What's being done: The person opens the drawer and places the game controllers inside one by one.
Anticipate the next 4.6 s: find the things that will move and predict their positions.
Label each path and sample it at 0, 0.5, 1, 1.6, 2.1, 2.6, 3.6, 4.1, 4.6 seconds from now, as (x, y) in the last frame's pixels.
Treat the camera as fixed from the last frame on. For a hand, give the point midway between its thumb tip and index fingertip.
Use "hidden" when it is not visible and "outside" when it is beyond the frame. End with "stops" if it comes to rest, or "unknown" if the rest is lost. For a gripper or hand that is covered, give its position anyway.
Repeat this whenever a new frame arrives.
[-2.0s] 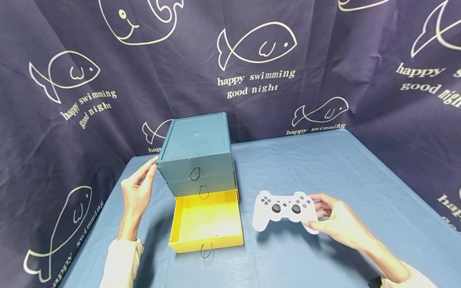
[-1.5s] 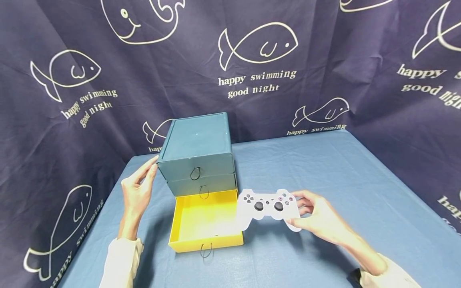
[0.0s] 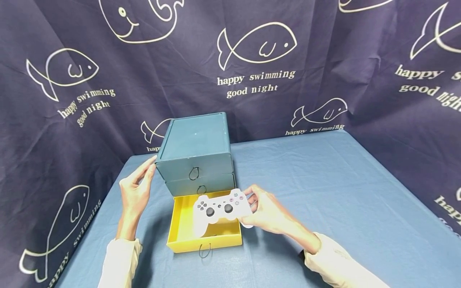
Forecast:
white game controller: (220, 210) (212, 210) (210, 212) (209, 213) (208, 216) stops
right hand: (246, 209) (237, 209) (233, 210) (230, 211) (228, 210) (227, 210) (227, 208) (226, 207) (212, 242)

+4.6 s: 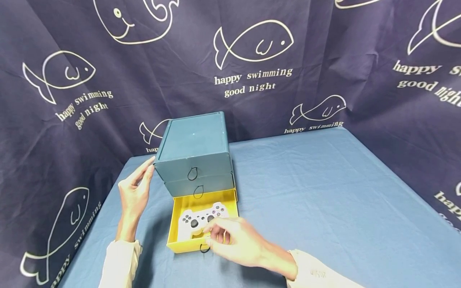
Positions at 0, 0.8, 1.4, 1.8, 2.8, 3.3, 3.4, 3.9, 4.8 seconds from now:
yellow plastic drawer: (203, 230) (204, 231) (204, 231) (204, 230) (204, 219) (204, 213) (204, 211) (204, 207) (205, 203)
right hand: (211, 241) (208, 258) (208, 257) (207, 256) (207, 241) (208, 232) (207, 230) (207, 222) (207, 214)

